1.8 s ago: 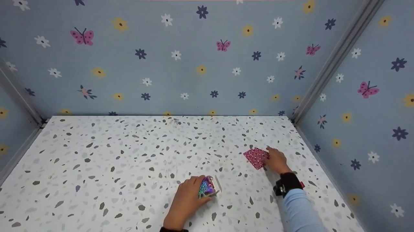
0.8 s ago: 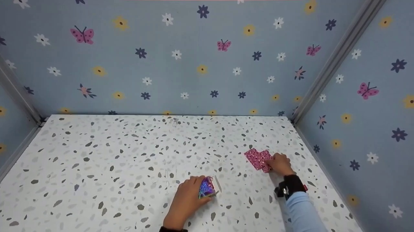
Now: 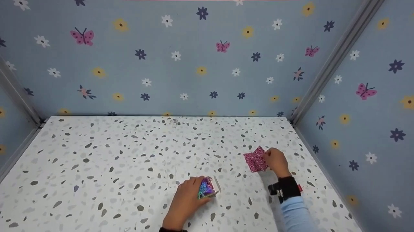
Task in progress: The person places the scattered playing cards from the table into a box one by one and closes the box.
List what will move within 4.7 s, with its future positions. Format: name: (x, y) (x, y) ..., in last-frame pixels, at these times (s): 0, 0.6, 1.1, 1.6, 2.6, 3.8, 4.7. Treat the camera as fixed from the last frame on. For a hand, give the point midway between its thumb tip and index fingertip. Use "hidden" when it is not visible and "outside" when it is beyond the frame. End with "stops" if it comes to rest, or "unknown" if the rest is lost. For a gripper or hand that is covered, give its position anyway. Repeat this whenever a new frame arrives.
pink patterned playing card: (261, 157) (240, 164) (229, 169) (225, 177) (221, 183) (215, 184) hidden
right hand: (260, 153) (236, 155) (227, 159) (220, 168) (216, 170) (217, 170) (211, 174)

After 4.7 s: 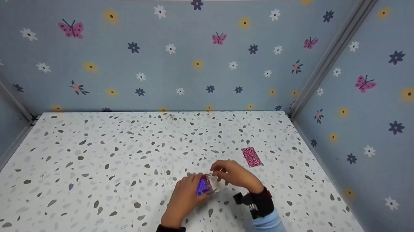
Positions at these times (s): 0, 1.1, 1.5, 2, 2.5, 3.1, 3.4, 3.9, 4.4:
pink patterned playing card: (252, 157) (252, 157) (249, 157) (249, 158) (247, 158) (240, 159) (226, 167) (222, 174) (219, 179)
right hand: (209, 170) (250, 154) (248, 157) (250, 160) (250, 159) (239, 153) (226, 160) (222, 166) (219, 170)

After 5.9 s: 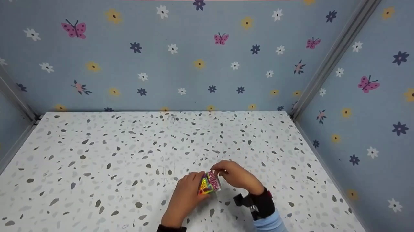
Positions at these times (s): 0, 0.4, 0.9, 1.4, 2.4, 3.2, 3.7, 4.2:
right hand: (211, 168) (207, 168) (210, 177) (210, 177) (208, 178) (208, 168) (205, 170) (208, 175)

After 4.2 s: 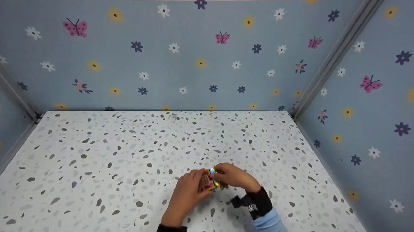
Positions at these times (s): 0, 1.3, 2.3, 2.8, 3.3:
shiny multicolored card box: (204, 181) (203, 180) (205, 178) (202, 173) (201, 178)
left hand: (204, 177) (203, 176) (206, 173) (188, 164) (186, 171)
right hand: (208, 175) (207, 172) (206, 166) (209, 161) (206, 167)

